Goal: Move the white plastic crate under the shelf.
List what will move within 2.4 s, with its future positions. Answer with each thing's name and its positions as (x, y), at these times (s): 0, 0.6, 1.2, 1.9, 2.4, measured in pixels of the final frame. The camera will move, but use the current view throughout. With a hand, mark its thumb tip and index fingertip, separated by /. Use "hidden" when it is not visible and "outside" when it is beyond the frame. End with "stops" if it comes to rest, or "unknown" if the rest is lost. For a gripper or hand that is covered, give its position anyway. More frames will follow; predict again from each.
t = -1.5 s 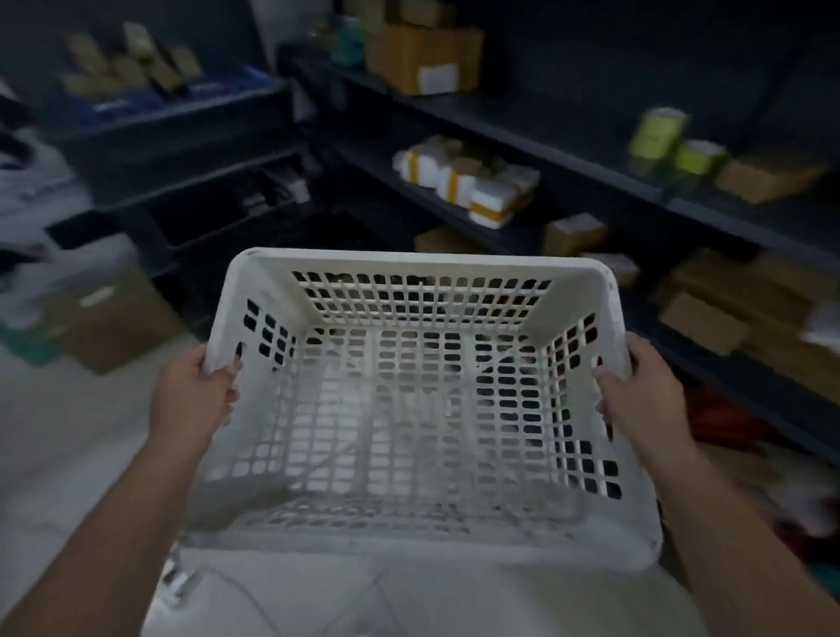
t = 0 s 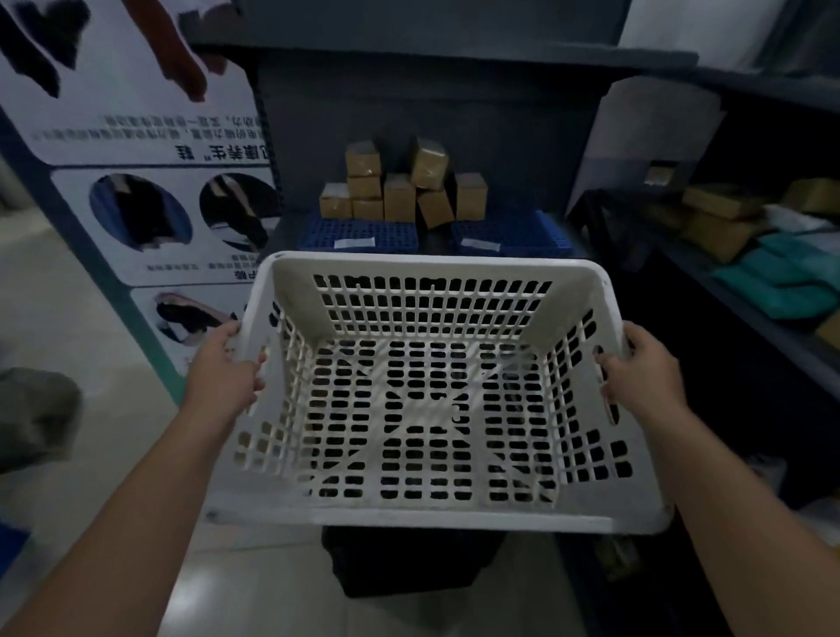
white plastic crate: (430, 394) (435, 348) (427, 350) (419, 358) (422, 365)
left hand: (249, 368)/(246, 327) (299, 349)/(293, 317) (292, 350)/(287, 326) (284, 355)/(277, 329) (343, 314)/(314, 281)
right hand: (604, 351)/(598, 329) (543, 320)/(541, 315) (533, 319)/(527, 313) (528, 327)/(525, 318) (512, 302)/(532, 275)

